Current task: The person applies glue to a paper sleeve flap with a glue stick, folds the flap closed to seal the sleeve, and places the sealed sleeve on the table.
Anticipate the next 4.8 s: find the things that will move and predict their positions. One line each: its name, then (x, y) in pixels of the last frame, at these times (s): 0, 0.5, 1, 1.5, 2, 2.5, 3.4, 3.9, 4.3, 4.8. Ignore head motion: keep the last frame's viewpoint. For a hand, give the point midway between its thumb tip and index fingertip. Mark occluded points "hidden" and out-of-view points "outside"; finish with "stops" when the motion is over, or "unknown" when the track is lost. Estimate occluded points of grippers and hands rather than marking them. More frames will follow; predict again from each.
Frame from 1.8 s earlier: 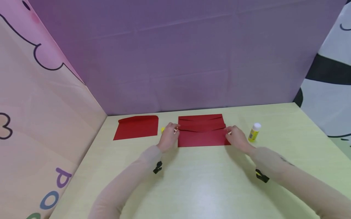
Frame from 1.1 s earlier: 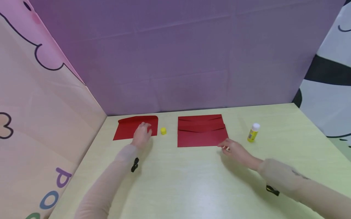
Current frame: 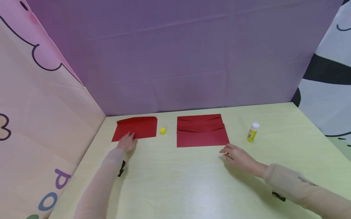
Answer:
red paper envelope: (135, 129) (135, 134) (136, 140) (138, 149) (142, 156) (142, 156) (142, 156) (143, 156) (148, 155) (164, 156)
left hand: (136, 136) (136, 141) (137, 149) (139, 159) (143, 166) (139, 158) (130, 144) (127, 145) (131, 144) (147, 142)

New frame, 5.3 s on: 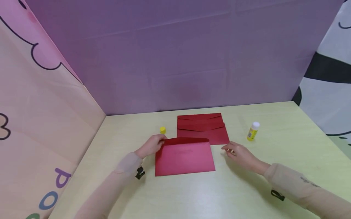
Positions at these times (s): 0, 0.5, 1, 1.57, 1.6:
red paper envelope: (184, 158) (199, 163) (204, 167) stops
left hand: (167, 142) (180, 145) (186, 150) stops

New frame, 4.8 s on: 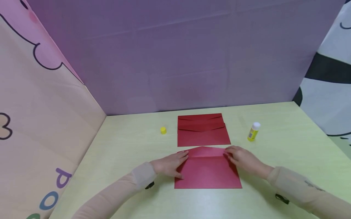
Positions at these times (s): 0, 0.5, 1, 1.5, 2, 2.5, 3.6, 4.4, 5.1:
yellow glue stick: (254, 132) (254, 132) (254, 132) (254, 132) (252, 132) (242, 135) (209, 154) (200, 157) (204, 158)
right hand: (227, 155) (244, 142) (256, 138) (254, 132) (252, 132) (240, 135) (208, 154) (198, 159) (202, 159)

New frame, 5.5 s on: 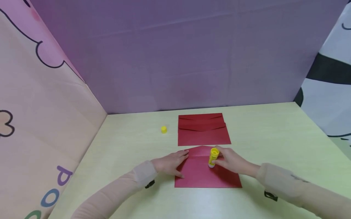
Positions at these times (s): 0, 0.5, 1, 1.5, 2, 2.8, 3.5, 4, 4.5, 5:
yellow glue stick: (213, 158) (216, 158) (213, 158) (205, 157) (200, 157) (211, 158) (217, 158) (215, 158) (206, 158) (200, 157)
right hand: (212, 160) (214, 159) (211, 158) (204, 158) (199, 158) (210, 159) (216, 158) (213, 159) (205, 159) (199, 159)

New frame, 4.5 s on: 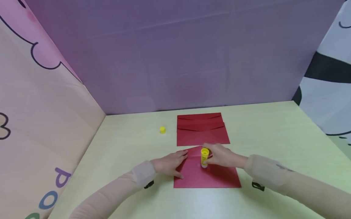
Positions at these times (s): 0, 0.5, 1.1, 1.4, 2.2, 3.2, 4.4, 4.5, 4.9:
yellow glue stick: (205, 158) (198, 158) (200, 158) (203, 160) (207, 159) (227, 143) (246, 135) stops
right hand: (203, 159) (198, 159) (198, 160) (205, 160) (210, 158) (227, 144) (246, 134) stops

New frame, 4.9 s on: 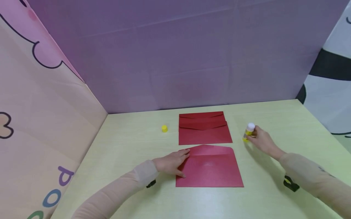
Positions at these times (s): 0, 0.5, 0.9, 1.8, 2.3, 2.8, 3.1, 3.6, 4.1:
right hand: (249, 133) (255, 136) (253, 149) (225, 158) (224, 157) (225, 161) (224, 163) stops

